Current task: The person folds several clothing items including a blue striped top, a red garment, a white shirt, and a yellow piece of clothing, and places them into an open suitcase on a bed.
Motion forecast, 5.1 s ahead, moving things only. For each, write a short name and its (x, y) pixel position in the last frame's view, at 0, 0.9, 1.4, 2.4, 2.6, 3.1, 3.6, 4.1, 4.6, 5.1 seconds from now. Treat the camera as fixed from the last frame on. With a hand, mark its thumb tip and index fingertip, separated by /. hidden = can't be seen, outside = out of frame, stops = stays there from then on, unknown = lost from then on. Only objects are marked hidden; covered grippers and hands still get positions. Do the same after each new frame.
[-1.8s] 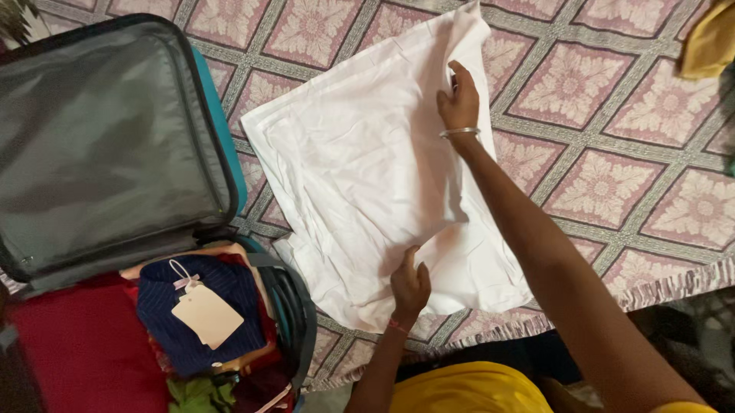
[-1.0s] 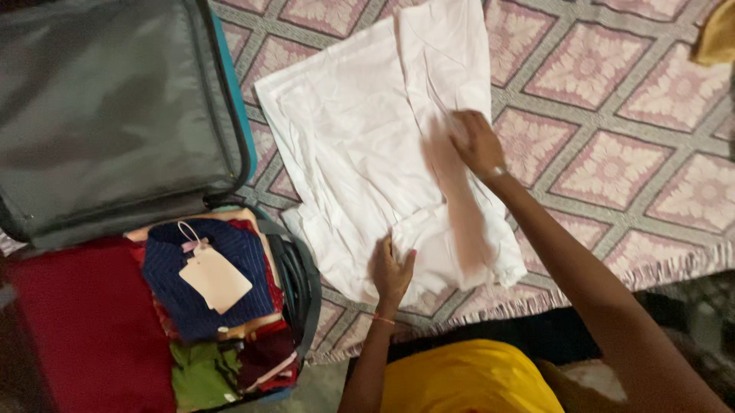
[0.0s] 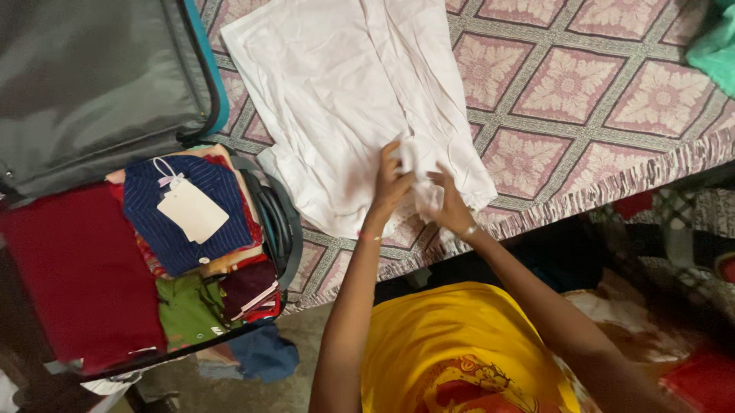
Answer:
white shirt: (358, 109) (344, 105) (343, 107) (360, 116) (355, 118) (365, 108) (364, 103) (373, 104) (373, 92) (373, 82)
left hand: (417, 173)/(400, 145) (412, 150)/(419, 132) (437, 162)/(427, 132) (315, 203)/(303, 205) (342, 204)/(324, 195) (389, 220)/(384, 198) (396, 229)/(381, 223) (335, 160)/(325, 157) (307, 130)/(293, 129) (286, 106)/(284, 105)
right hand: (419, 207)/(437, 165) (457, 181)/(460, 161) (458, 183)/(474, 155) (310, 205)/(312, 180) (314, 178)/(314, 165) (406, 190)/(408, 175) (462, 173)/(466, 161) (486, 160)/(487, 152) (320, 123)/(322, 105) (274, 87)/(282, 78)

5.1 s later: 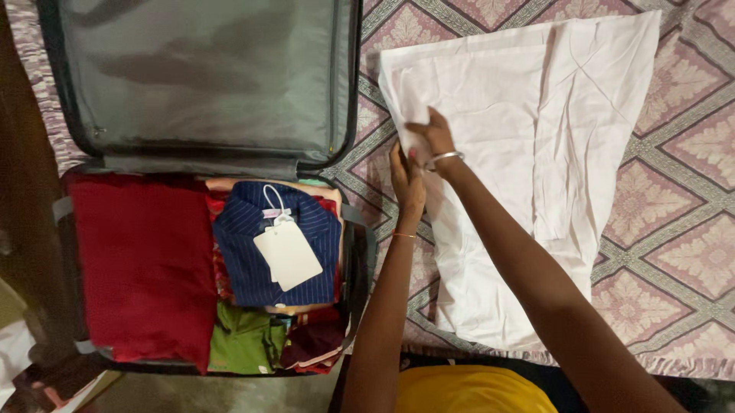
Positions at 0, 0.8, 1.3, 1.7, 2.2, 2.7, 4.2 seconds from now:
white shirt: (517, 166) (522, 165) (516, 174) (507, 175) (498, 175) (500, 182) (506, 185)
left hand: (414, 152)/(404, 143) (450, 186)/(420, 167) (461, 254)/(428, 235) (475, 280)/(457, 251) (485, 299)/(466, 259) (499, 297)/(481, 267) (440, 263)/(430, 248)
right hand: (406, 124)/(412, 112) (501, 92)/(495, 94) (489, 241)/(501, 229) (540, 257)/(574, 242) (557, 272)/(561, 264) (526, 267)/(537, 248) (470, 274)/(472, 249)

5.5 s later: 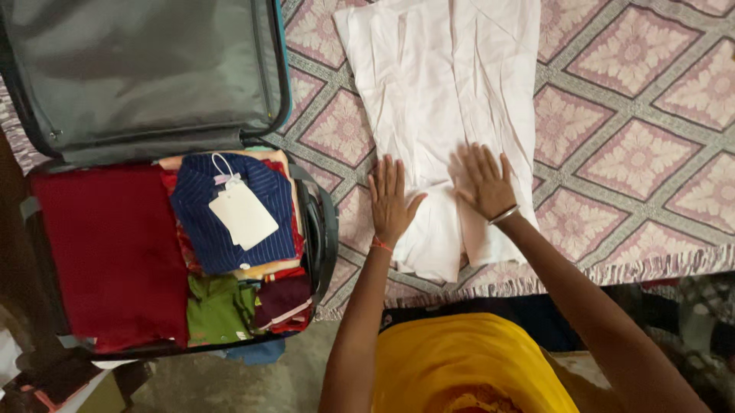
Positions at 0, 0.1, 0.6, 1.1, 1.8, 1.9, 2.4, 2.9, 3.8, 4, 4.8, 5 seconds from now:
white shirt: (448, 128) (446, 122) (454, 117) (447, 109) (449, 129) (451, 138) (451, 161) (448, 174) (445, 140) (444, 134) (443, 144) (447, 141)
left hand: (427, 194)/(398, 160) (425, 167)/(394, 135) (392, 78)/(371, 61) (385, 69)/(379, 73) (371, 62)/(336, 49) (375, 60)/(349, 51) (386, 149)/(385, 141) (377, 180)/(395, 159) (376, 160)/(373, 166) (380, 140)/(374, 148) (374, 152)/(351, 150) (390, 138)/(353, 123)
right hand: (451, 193)/(461, 153) (453, 173)/(465, 134) (402, 61)/(425, 34) (395, 25)/(397, 17) (528, 33)/(555, 13) (519, 52)/(542, 25) (518, 134)/(515, 123) (521, 178)/(501, 154) (524, 135)/(517, 139) (508, 119)/(509, 118) (507, 142)/(512, 142) (509, 124)/(536, 107)

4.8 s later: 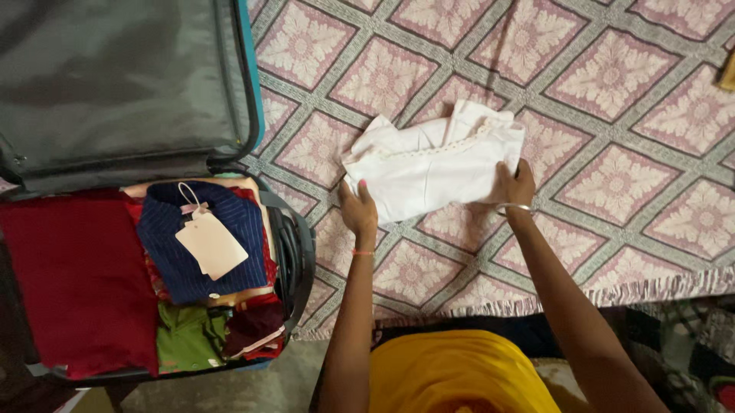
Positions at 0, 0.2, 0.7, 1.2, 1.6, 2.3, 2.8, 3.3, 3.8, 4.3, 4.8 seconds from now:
left hand: (362, 176)/(339, 173) (378, 165)/(339, 150) (391, 166)/(386, 156) (395, 147)/(393, 126) (382, 142)/(386, 122) (389, 179)/(358, 153) (372, 170)/(362, 166) (377, 166)/(373, 160) (364, 156)/(353, 156) (403, 168)/(393, 140) (407, 144)/(395, 127)
right hand: (500, 163)/(506, 163) (502, 147)/(530, 129) (489, 137)/(481, 130) (468, 140)/(478, 118) (470, 125)/(479, 91) (464, 158)/(481, 122) (400, 155)/(405, 131) (425, 158)/(424, 150) (413, 170)/(425, 166) (415, 163)/(416, 152) (422, 149)/(422, 135)

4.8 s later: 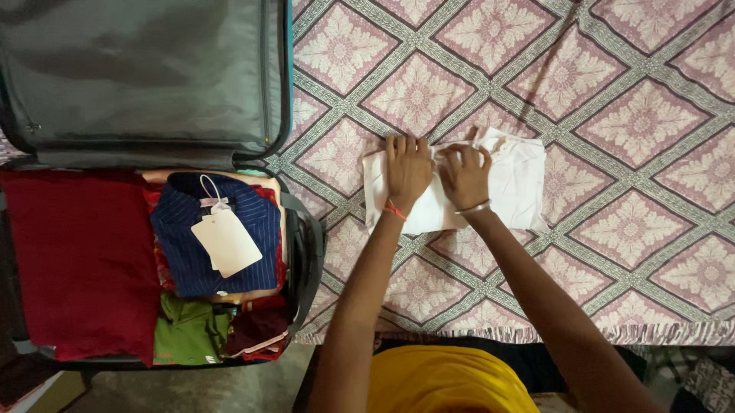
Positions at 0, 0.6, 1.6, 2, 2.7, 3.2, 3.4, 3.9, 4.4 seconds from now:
white shirt: (452, 187) (447, 185) (453, 180) (455, 177) (451, 215) (316, 333) (196, 374) outside (29, 303)
left hand: (429, 158)/(418, 139) (477, 147)/(492, 118) (480, 153)/(467, 150) (463, 170)/(447, 148) (376, 208)/(372, 192) (249, 293)/(238, 255) (163, 329)/(159, 294) (60, 347)/(61, 325) (81, 332)/(90, 310)
right hand: (444, 164)/(446, 151) (527, 166)/(538, 146) (501, 158)/(531, 139) (488, 169)/(521, 135) (517, 198)/(523, 181) (420, 266)/(420, 242) (323, 279)/(325, 252) (79, 221)/(76, 190) (85, 159)/(101, 135)

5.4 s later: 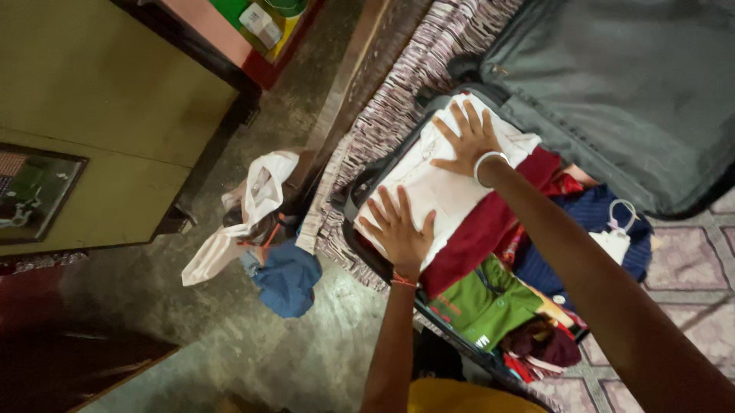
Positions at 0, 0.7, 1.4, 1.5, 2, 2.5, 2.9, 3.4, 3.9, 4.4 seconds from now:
white shirt: (442, 184) (445, 191) (467, 281) stops
left hand: (432, 211)/(398, 188) (441, 227)/(412, 197) (695, 306)/outside outside outside outside outside outside (723, 409)/(715, 401) (622, 363)/(634, 364)
right hand: (434, 165)/(436, 119) (463, 175)/(474, 135) (673, 286)/(730, 260) (726, 324)/outside outside outside outside outside (729, 403)/(726, 389) outside/(665, 384)

